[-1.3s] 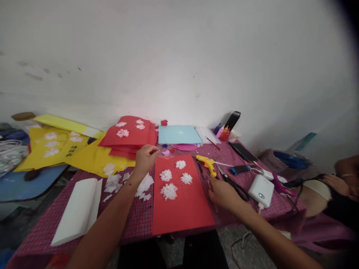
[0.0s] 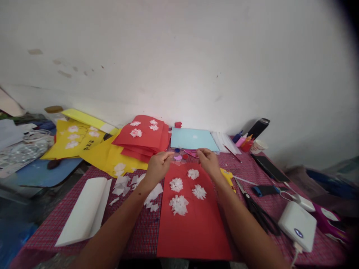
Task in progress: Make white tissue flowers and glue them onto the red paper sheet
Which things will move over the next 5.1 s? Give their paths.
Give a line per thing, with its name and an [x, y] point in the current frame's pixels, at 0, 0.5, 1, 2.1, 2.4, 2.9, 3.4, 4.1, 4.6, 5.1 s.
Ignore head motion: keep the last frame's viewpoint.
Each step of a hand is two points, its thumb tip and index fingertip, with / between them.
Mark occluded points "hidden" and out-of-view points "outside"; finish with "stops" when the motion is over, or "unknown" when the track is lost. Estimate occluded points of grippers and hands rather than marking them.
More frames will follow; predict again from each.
wooden-handled paintbrush: [196, 152] [195, 156] [196, 157] [196, 163] stops
left hand: [171, 156]/[175, 155] [173, 162]/[177, 163] [175, 169]/[180, 168] [174, 168]/[171, 171] stops
right hand: [199, 152]/[196, 154] [195, 156]/[193, 156] [198, 157]/[195, 157] [195, 164]/[191, 164] stops

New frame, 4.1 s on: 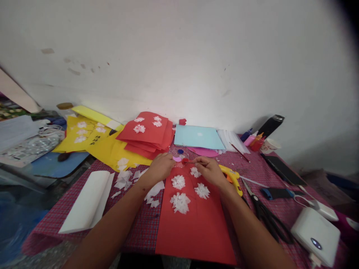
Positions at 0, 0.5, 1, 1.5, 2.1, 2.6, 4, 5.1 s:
wooden-handled paintbrush: [197, 162] [198, 161] [197, 162] [198, 160] [196, 161] [199, 160] [200, 160] [199, 177]
right hand: [196, 165]/[193, 165] [198, 163]/[193, 163] [197, 163]/[193, 164] [197, 162]/[193, 162] [195, 163]/[191, 162] [199, 162]/[194, 162] [201, 162]/[196, 161] [201, 177]/[199, 179]

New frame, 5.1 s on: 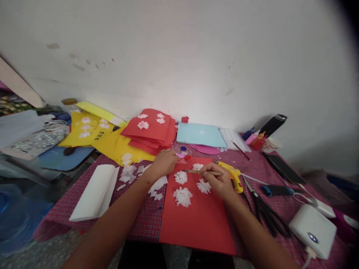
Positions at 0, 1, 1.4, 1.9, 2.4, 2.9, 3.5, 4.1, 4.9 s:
wooden-handled paintbrush: [202, 173] [200, 175] [199, 174] [195, 171] [196, 172] [201, 170] [206, 165] [201, 160] [200, 172]
right hand: [204, 172]/[202, 175] [202, 176]/[199, 178] [200, 174]/[198, 175] [196, 170]/[195, 171] [195, 171]/[195, 172] [200, 170]/[201, 171] [205, 166]/[204, 166] [200, 162]/[198, 161] [201, 173]/[199, 174]

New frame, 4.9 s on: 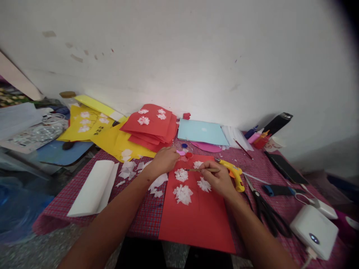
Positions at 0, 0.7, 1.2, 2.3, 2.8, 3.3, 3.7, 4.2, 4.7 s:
wooden-handled paintbrush: [202, 170] [204, 169] [204, 171] [201, 170] [195, 174] [195, 174] [195, 173] [202, 159] [201, 159]
right hand: [203, 171]/[201, 172] [203, 170]/[202, 172] [205, 171]/[203, 173] [200, 171]/[199, 172] [196, 175]/[193, 177] [195, 175]/[193, 177] [195, 174]/[193, 176] [203, 163]/[200, 161] [202, 163]/[198, 160]

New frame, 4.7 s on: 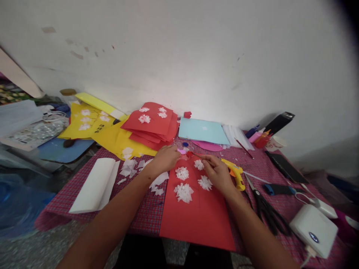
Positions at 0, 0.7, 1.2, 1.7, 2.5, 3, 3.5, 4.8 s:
wooden-handled paintbrush: [202, 158] [199, 173] [201, 172] [200, 173] [202, 174] [204, 172] [202, 158] [204, 172]
right hand: [203, 162]/[199, 159] [200, 173]/[198, 174] [202, 173]/[200, 174] [200, 173]/[198, 174] [204, 175]/[200, 175] [206, 172]/[203, 172] [203, 161]/[199, 159] [207, 172]/[204, 172]

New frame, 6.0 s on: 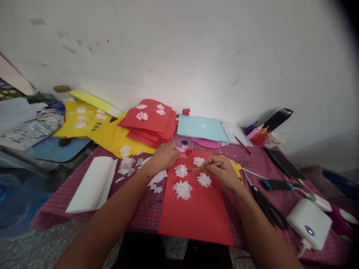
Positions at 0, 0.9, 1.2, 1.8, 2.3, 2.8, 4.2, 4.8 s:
wooden-handled paintbrush: [204, 167] [202, 166] [202, 166] [199, 168] [200, 169] [201, 169] [207, 160] [202, 171]

